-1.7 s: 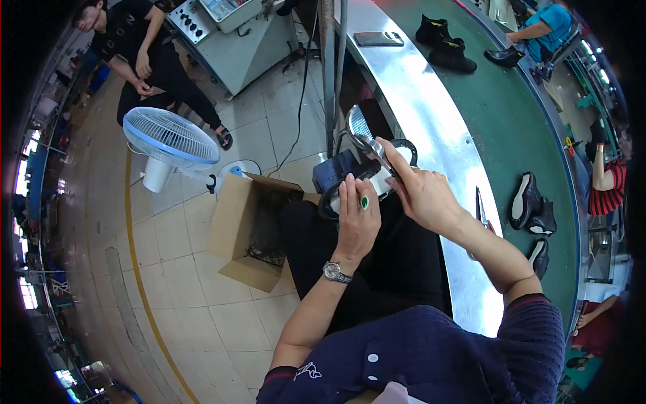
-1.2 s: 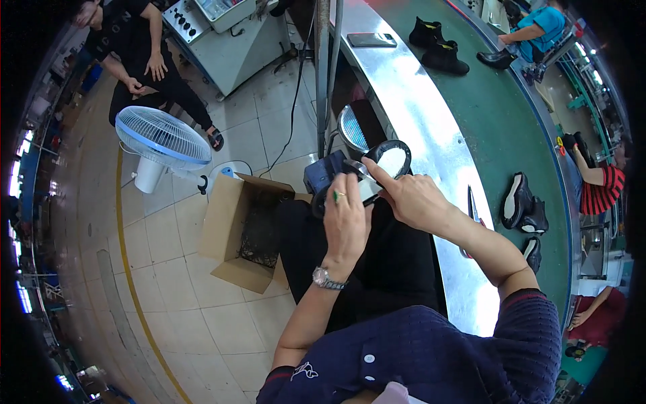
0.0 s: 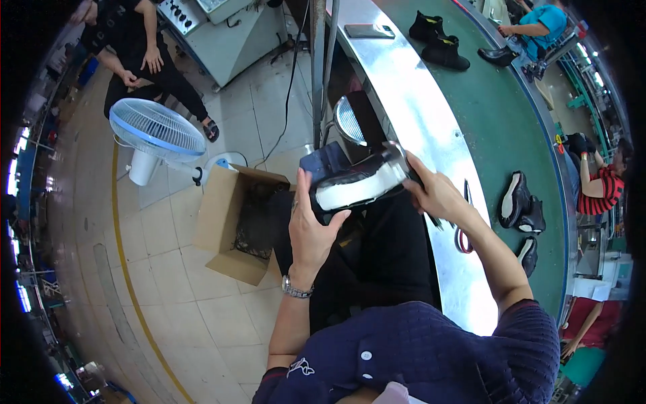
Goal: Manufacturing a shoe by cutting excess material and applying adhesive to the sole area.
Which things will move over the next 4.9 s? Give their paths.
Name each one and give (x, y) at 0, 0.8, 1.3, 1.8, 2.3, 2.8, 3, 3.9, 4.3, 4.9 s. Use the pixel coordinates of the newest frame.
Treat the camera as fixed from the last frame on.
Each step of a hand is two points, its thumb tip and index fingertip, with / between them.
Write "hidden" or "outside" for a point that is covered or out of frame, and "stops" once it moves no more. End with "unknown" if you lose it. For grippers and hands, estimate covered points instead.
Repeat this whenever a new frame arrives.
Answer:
black ankle boot with white insole: (358, 186) (331, 233) (332, 234) (338, 236) (332, 238) stops
green-handled lasting pliers: (410, 176) (336, 243) (338, 250) (301, 215) (301, 211) (311, 225) (322, 224) (319, 249) (340, 255) (342, 271)
left hand: (349, 214)/(300, 170) (315, 252)/(311, 250) (304, 231)/(319, 214) (324, 227)/(323, 210) (325, 229)/(318, 207) (329, 237)/(323, 212) (332, 243)/(326, 215) (331, 255)/(324, 228) (306, 260)/(326, 237) (311, 257)/(310, 231)
right hand: (408, 190)/(408, 157) (365, 256)/(330, 230) (376, 250)/(331, 237) (338, 206)/(286, 204) (334, 214)/(295, 195) (343, 226)/(302, 209) (346, 233)/(307, 213) (350, 252)/(305, 239) (376, 253)/(337, 242) (372, 247)/(330, 261)

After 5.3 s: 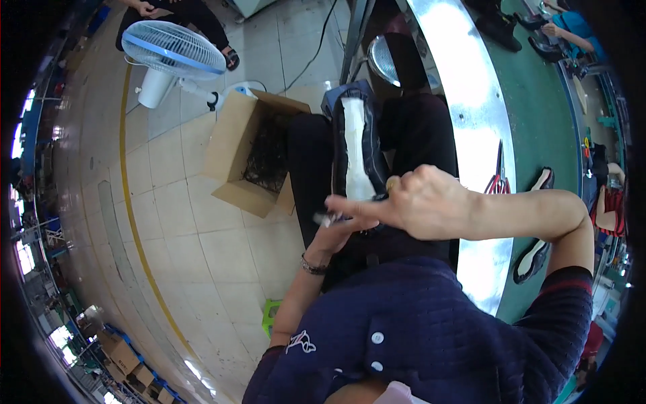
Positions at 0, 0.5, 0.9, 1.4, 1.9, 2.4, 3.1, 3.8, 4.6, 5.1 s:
black ankle boot with white insole: (358, 160) (363, 158) (356, 156) (371, 165) (399, 151) (454, 134) (532, 149) (538, 157) stops
green-handled lasting pliers: (348, 214) (362, 202) (347, 228) (434, 124) (475, 142) (478, 144) (478, 144) (478, 144) (478, 144) (469, 126)
black ankle boot with white insole: (498, 30) (498, 30) (498, 30) (498, 30) (498, 30) (498, 30) (498, 30) (498, 30) (528, 108) (386, 156)
left hand: (367, 211)/(360, 186) (372, 222)/(369, 205) (366, 228)/(368, 212) (382, 166)/(358, 137) (405, 204)/(365, 118) (473, 186)/(449, 116) (450, 185)/(447, 150) (444, 176)/(443, 156) (449, 170)/(437, 94) (392, 217)/(365, 143)
right hand: (389, 202)/(333, 199) (393, 214)/(347, 193) (388, 214)/(338, 202) (430, 146)/(437, 105) (471, 161)/(479, 137) (467, 194)/(461, 167) (534, 154)/(528, 159) (504, 41)/(516, 37) (559, 66)/(560, 84) (467, 124)/(473, 109)

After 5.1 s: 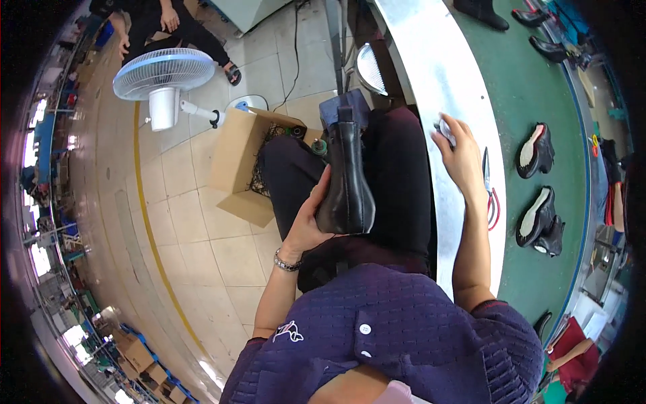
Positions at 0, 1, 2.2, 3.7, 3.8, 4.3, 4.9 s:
green-handled lasting pliers: (447, 134) (358, 157) (343, 121) (427, 120) (453, 129) (452, 147) (452, 147)
black ankle boot with white insole: (345, 177) (332, 182) (343, 178) (339, 178) (331, 182) (316, 188) (344, 186)
red-handled scissors: (490, 194) (490, 194) (490, 194) (490, 194) (490, 194) (481, 193) (350, 210)
thin black strip: hidden (317, 155) (323, 156) (311, 157) (304, 160) (296, 162) (317, 163)
left hand: (352, 234)/(326, 165) (305, 153)/(299, 133) (307, 155)/(308, 126) (297, 140)/(297, 113) (291, 146)/(307, 119) (293, 141)/(293, 116) (311, 178)/(309, 160)
right hand: (438, 135)/(446, 117) (356, 167)/(346, 135) (359, 134)/(328, 99) (416, 135)/(424, 100) (444, 144)/(461, 120) (478, 208)/(482, 206) (384, 223)/(360, 242)

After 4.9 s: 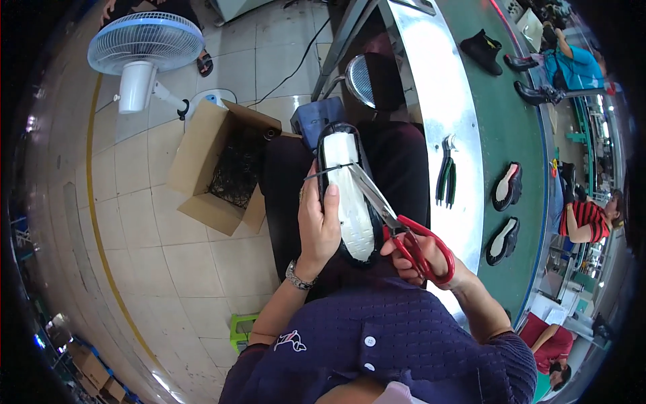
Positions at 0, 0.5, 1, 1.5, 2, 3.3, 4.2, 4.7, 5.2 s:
green-handled lasting pliers: (447, 169) (447, 169) (447, 169) (447, 169) (453, 164) (429, 119) (438, 115) (436, 121) (423, 128)
black ankle boot with white insole: (349, 196) (345, 192) (336, 191) (367, 180) (370, 121) (371, 135) (379, 134) stops
red-handled scissors: (396, 224) (383, 229) (447, 203) (465, 218) stops
left hand: (331, 186)/(322, 166) (334, 162)/(329, 155) (219, 149)/(218, 142) (383, 179)/(380, 141) (380, 87)/(364, 87) (389, 151)/(392, 119) (391, 149)/(395, 119) (391, 145)/(393, 123) (395, 146)/(399, 126)
right hand: (431, 236)/(383, 254) (392, 233)/(388, 260) (440, 215)/(445, 208) (447, 182)/(459, 177) (445, 160)/(444, 142) (427, 136)/(424, 98) (428, 133)/(431, 95) (428, 134)/(429, 99) (429, 140)/(425, 97)

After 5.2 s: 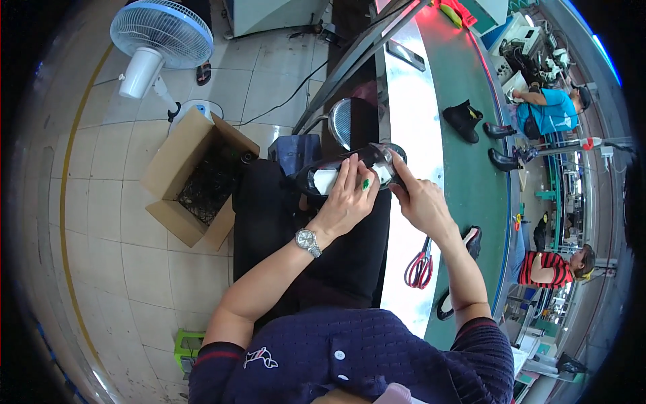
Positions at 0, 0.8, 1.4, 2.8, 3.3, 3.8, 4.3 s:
green-handled lasting pliers: (392, 174) (379, 165) (359, 164) (329, 235) (330, 224) (318, 187) (320, 196)
black ankle boot with white insole: (353, 173) (354, 173) (351, 169) (314, 220) stops
left hand: (363, 187)/(370, 169) (340, 191)/(349, 162) (328, 196)/(326, 161) (292, 232)/(293, 208) (308, 208)/(303, 184) (309, 209)/(304, 183) (314, 222)/(303, 186)
right hand: (396, 185)/(398, 146) (379, 188)/(385, 141) (359, 188)/(368, 142) (347, 253)/(317, 222) (355, 234)/(320, 207) (338, 200)/(313, 164) (335, 215)/(310, 180)

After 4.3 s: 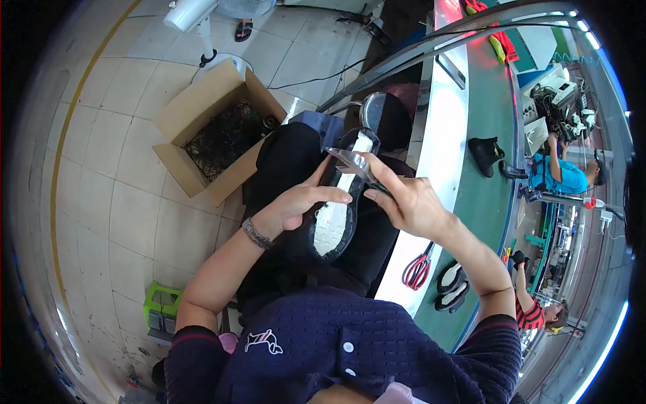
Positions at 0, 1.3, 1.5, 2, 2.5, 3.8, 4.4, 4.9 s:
green-handled lasting pliers: (363, 173) (354, 232) (343, 202) (341, 215) (381, 228) (345, 247) (384, 161) (432, 218)
black ankle boot with white insole: (341, 197) (343, 196) (346, 196) (344, 195) (339, 192) (343, 194) (337, 202) (362, 203)
left hand: (346, 198)/(335, 162) (333, 206)/(324, 173) (340, 213)/(326, 171) (338, 224)/(327, 172) (305, 206)/(319, 188) (340, 266)/(343, 246) (354, 204)/(336, 173) (347, 251)/(346, 164)
right hand: (370, 196)/(359, 154) (386, 238)/(347, 219) (364, 221)/(341, 180) (360, 233)/(338, 194) (383, 241)/(328, 237) (362, 250)/(327, 233) (370, 182)/(360, 140) (418, 224)/(433, 212)

